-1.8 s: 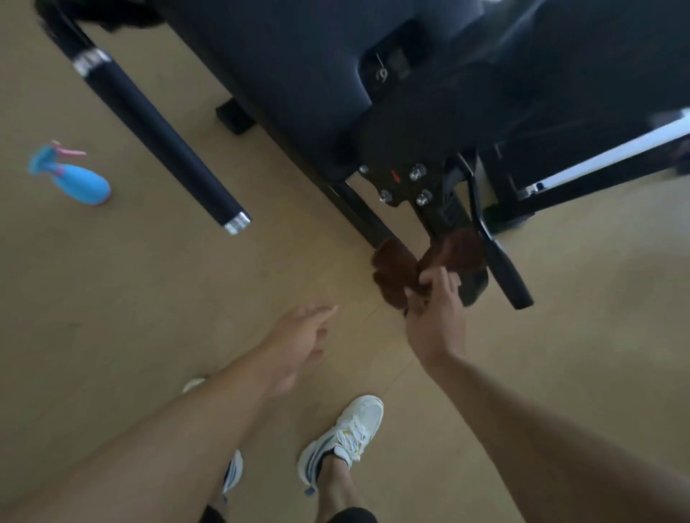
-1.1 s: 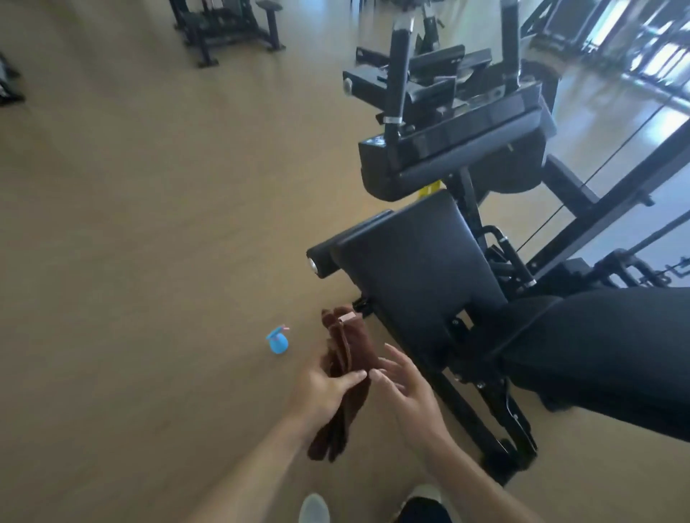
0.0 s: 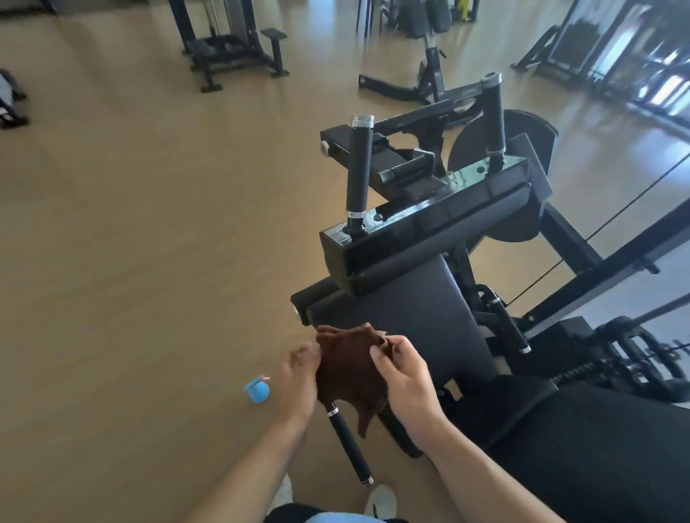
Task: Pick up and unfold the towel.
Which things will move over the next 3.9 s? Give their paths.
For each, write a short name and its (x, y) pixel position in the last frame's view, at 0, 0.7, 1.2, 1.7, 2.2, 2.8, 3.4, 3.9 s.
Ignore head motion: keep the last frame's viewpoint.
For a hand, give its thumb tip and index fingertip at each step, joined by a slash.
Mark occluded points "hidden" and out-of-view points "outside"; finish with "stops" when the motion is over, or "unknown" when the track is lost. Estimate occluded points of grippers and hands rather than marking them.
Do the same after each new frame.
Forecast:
brown towel: (350, 370) (337, 363) (330, 370) (332, 370) (340, 398) (335, 377) (318, 387) (326, 395)
left hand: (316, 344)/(318, 349) (305, 335)/(315, 338) (261, 332)/(264, 338) (267, 341)/(271, 344) (336, 360)/(348, 358) (336, 353)/(339, 344) (311, 362)/(319, 359) (306, 359)/(314, 357)
right hand: (374, 348)/(371, 347) (371, 341)/(362, 341) (412, 347)/(396, 347) (422, 344)/(403, 345) (349, 371)/(341, 364) (365, 365)/(351, 345) (344, 396)/(339, 384) (344, 399)/(350, 379)

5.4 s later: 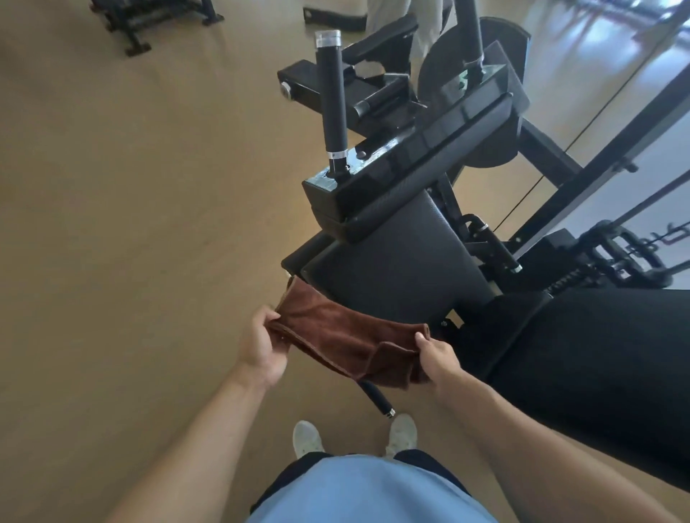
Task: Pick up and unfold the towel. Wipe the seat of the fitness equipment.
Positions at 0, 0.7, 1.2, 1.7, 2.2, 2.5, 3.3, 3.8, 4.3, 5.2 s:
brown towel: (349, 339) (355, 306) (348, 296) (387, 314) (397, 261) (355, 285) (374, 289) (356, 245) (383, 290) (378, 229)
left hand: (280, 314)/(278, 315) (275, 290)/(283, 274) (261, 279)/(279, 264) (379, 335)/(378, 337) (361, 323)/(363, 323) (343, 342)/(333, 330) (349, 329)/(330, 303) (357, 326)/(348, 300) (364, 263)/(358, 241) (364, 266)/(357, 248)
right hand: (418, 332)/(407, 344) (442, 331)/(410, 321) (441, 313)/(424, 304) (403, 312)/(381, 321) (388, 273)/(384, 266) (345, 303)/(351, 275) (364, 306)/(367, 282) (345, 258)/(343, 235) (372, 306)/(373, 281) (374, 248)/(367, 229)

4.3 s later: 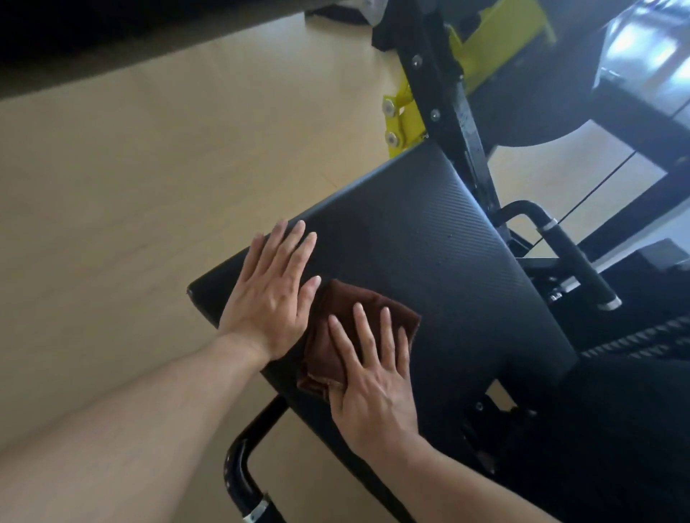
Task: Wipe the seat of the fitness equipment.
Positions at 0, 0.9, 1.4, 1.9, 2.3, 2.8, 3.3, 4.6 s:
brown towel: (356, 336) (351, 213) (441, 188) (380, 391) (426, 312) (445, 203) (479, 223) (561, 324)
left hand: (313, 276)/(305, 232) (317, 285)/(308, 248) (324, 293)/(314, 253) (334, 313)/(357, 276) (374, 269)/(383, 260) (375, 278)/(401, 239) (384, 291)/(419, 268) (385, 286)/(415, 270)
right hand: (329, 371)/(335, 317) (343, 250)/(330, 211) (425, 219)/(429, 181) (330, 422)/(359, 381) (384, 308)/(418, 287) (403, 208)/(410, 182) (446, 229)/(462, 212) (539, 316)/(570, 312)

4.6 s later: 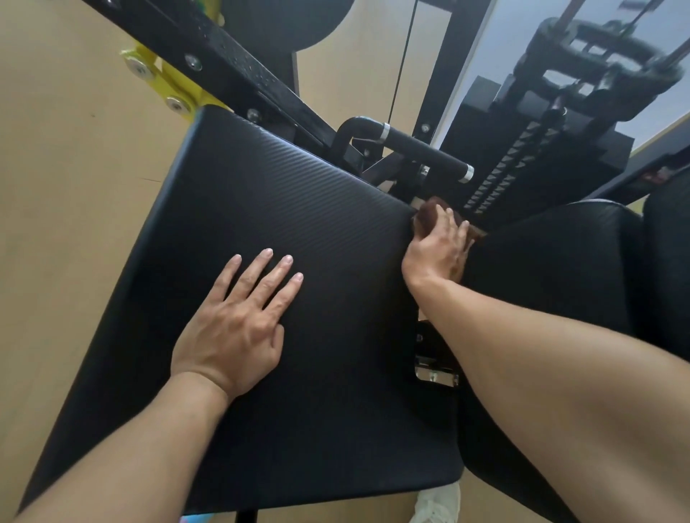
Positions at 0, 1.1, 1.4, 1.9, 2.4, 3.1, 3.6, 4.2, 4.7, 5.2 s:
brown towel: (442, 223) (412, 401) (183, 428) (255, 311) (431, 444) (429, 423) outside hidden hidden outside
left hand: (270, 315)/(290, 271) (263, 408)/(284, 361) (71, 430)/(86, 377) (137, 425)/(142, 371) (372, 465)/(374, 409) (341, 452)/(340, 397) outside unknown
right hand: (423, 228)/(443, 206) (368, 412)/(393, 375) (155, 496)/(120, 441) (212, 351)/(198, 310) (428, 500)/(417, 431) (415, 467)/(431, 409) outside unknown

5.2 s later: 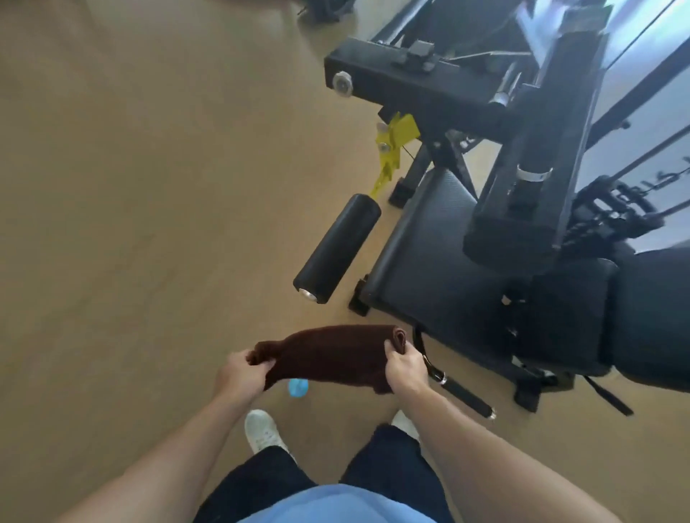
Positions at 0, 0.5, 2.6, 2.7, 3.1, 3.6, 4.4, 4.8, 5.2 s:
brown towel: (334, 356) (377, 263) (402, 243) (407, 234) (421, 206) (426, 182) (398, 252) (404, 241) (420, 221)
left hand: (274, 358)/(271, 366) (312, 264)/(318, 256) unknown
right hand: (388, 336)/(383, 338) (426, 259)/(424, 256) (383, 245)/(397, 228) (388, 235)/(399, 219) (410, 200)/(418, 188) (425, 177)/(443, 162) (380, 253)/(399, 237) (386, 239)/(409, 220) (404, 211)/(424, 194)

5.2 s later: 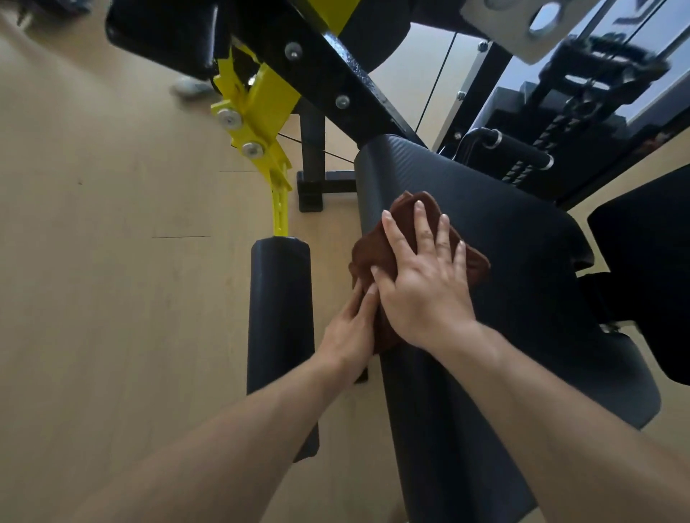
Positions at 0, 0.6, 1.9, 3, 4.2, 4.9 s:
brown towel: (415, 264) (393, 169) (487, 490) (606, 378) (533, 207) (551, 367)
left hand: (378, 281)/(366, 270) (366, 193)/(352, 190) outside/(439, 484) (615, 414)/(575, 377) (557, 218)/(545, 192) (582, 392)/(525, 344)
right hand: (374, 263)/(389, 208) (363, 168)/(369, 131) (497, 485)/(498, 417) (638, 397)/(610, 349) (555, 219)/(561, 203) (582, 364)/(543, 340)

